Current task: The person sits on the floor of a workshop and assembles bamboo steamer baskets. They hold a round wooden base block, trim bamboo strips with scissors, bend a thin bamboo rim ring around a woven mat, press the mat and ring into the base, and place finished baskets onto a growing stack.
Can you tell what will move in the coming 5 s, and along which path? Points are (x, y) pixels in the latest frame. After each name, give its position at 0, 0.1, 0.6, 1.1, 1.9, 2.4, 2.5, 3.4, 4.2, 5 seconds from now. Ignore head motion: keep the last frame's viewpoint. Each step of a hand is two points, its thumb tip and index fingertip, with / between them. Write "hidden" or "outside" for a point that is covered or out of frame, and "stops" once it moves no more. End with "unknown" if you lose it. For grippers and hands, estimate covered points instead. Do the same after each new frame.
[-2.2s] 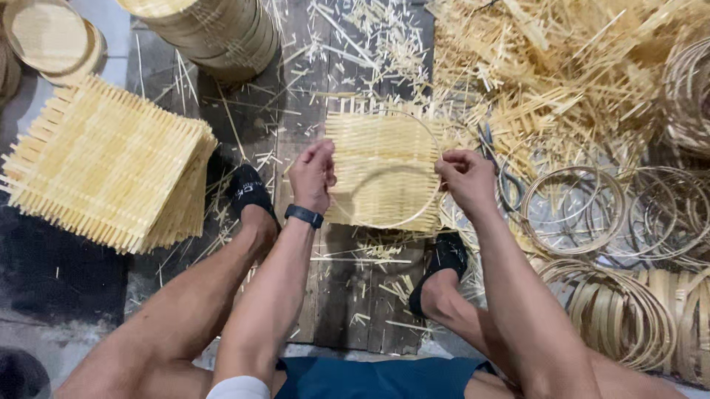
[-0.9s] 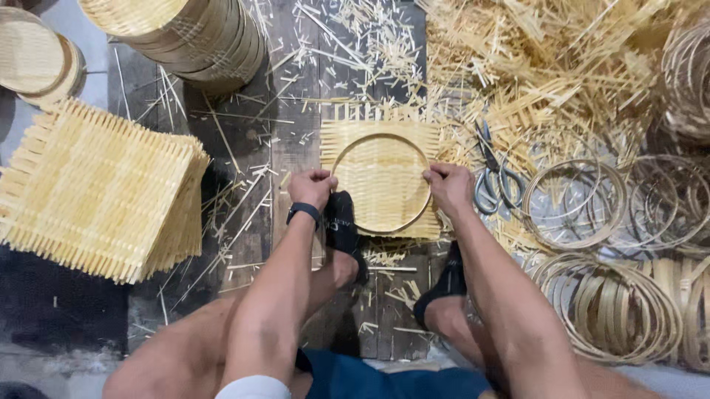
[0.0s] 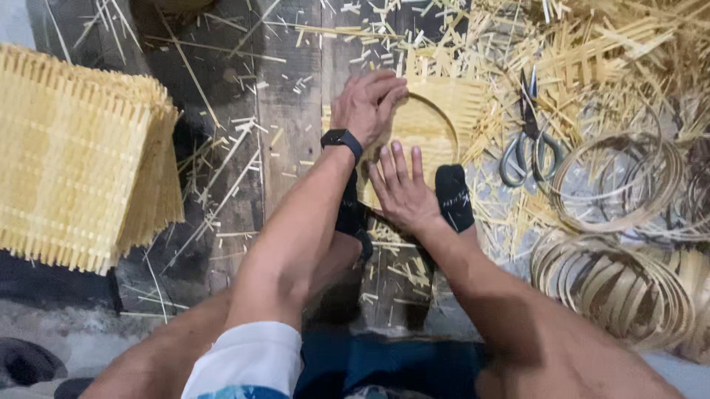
woven bamboo mat: (408, 150) (405, 149) (402, 150) (391, 157) (381, 153) (378, 147) (384, 148) (403, 160) (397, 167) (396, 168)
bamboo rim ring: (404, 153) (402, 151) (399, 153) (389, 159) (377, 151) (375, 148) (381, 149) (401, 160) (394, 166) (393, 168)
round wooden block with handle: hidden hidden hidden hidden (379, 147) (378, 144) (384, 145) (402, 159) (396, 166) (394, 169)
large metal scissors: (530, 135) (530, 135) (530, 135) (530, 135) (530, 135) (518, 142) (514, 163) (479, 165) (466, 147) (463, 147)
left hand: (401, 92)/(401, 85) (402, 91)/(402, 86) (391, 91)/(391, 84) (385, 86)/(371, 103) (342, 194)/(359, 163) (398, 170)/(371, 111) (397, 177)/(380, 118) (419, 184)/(406, 129) (394, 199)/(419, 147) (417, 192)/(412, 138)
right hand: (370, 207)/(371, 160) (371, 208)/(372, 161) (378, 174)/(379, 144) (426, 103)/(417, 105) (489, 164)/(488, 160) (496, 171)/(516, 157) (493, 183)/(505, 172) (464, 177)/(490, 164) (472, 161)/(485, 155) (467, 160)/(485, 146)

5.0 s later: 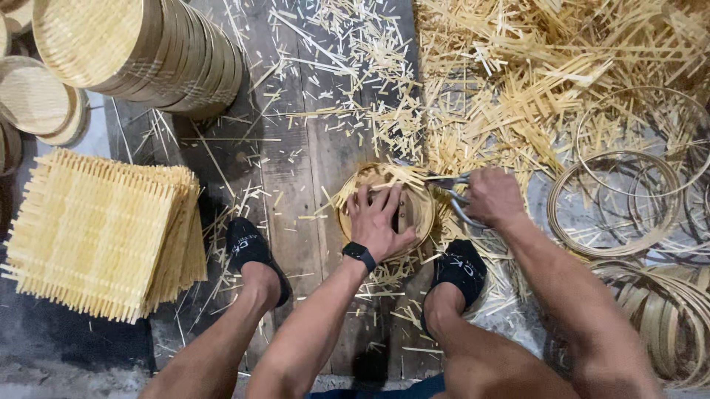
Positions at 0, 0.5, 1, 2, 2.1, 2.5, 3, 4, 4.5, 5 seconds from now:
woven bamboo mat: (385, 211) (385, 212) (385, 210) (387, 210) (387, 210) (386, 209) (383, 212) (383, 216) (372, 223) (363, 225)
bamboo rim ring: (385, 212) (385, 213) (385, 211) (387, 211) (388, 211) (386, 210) (383, 212) (383, 216) (372, 223) (363, 225)
round wooden block with handle: (386, 212) (386, 214) (388, 211) (388, 211) (389, 211) (387, 210) (384, 212) (383, 216) (371, 225) (360, 226)
large metal scissors: (446, 184) (447, 184) (438, 184) (450, 183) (448, 182) (440, 182) (433, 182) (482, 162) (504, 242) (505, 158)
left hand: (412, 232)/(398, 183) (403, 247)/(408, 195) (414, 228)/(380, 180) (398, 244)/(408, 192) (396, 246)/(410, 194) (420, 219)/(389, 175) (405, 242)/(403, 184) (400, 233)/(410, 218) (368, 194)/(354, 180) (354, 179)/(351, 178)
right hand: (462, 198)/(478, 183) (459, 191)/(472, 174) (466, 194)/(475, 175) (466, 193)/(477, 178) (462, 199)/(479, 180) (455, 199)/(473, 178) (456, 192)/(475, 177) (484, 180)/(498, 169) (487, 237)/(488, 233) (463, 183)/(484, 171)

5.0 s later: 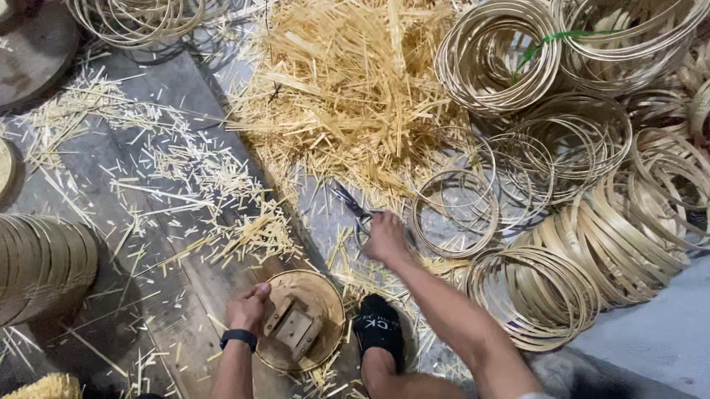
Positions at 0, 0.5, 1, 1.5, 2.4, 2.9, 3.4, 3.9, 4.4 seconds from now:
woven bamboo mat: (297, 321) (301, 317) (299, 319) (299, 319) (277, 311) (282, 294) (274, 297) (256, 316) (281, 285)
bamboo rim ring: (297, 321) (301, 317) (299, 319) (299, 319) (277, 311) (282, 294) (274, 297) (256, 316) (281, 285)
round wooden block with handle: (295, 325) (300, 320) (297, 321) (297, 320) (279, 309) (300, 295) (312, 296) (375, 247) (392, 245)
thin bamboo ring: (300, 318) (301, 315) (299, 318) (299, 319) (277, 311) (282, 294) (274, 297) (256, 316) (281, 285)
left hand: (269, 282)/(266, 283) (276, 274)/(274, 273) (263, 281)/(255, 277) (259, 316)/(256, 315) (259, 339)/(261, 332) (258, 310)/(255, 292) (235, 309)/(249, 316) (246, 306)/(222, 308) (304, 339)/(303, 317)
right hand: (361, 240)/(372, 222) (318, 279)/(323, 275) (320, 282)/(327, 269) (330, 290)/(338, 288) (316, 304)/(327, 285) (298, 304)/(313, 275) (329, 286)/(321, 271) (358, 256)/(382, 221) (387, 249)/(405, 217)

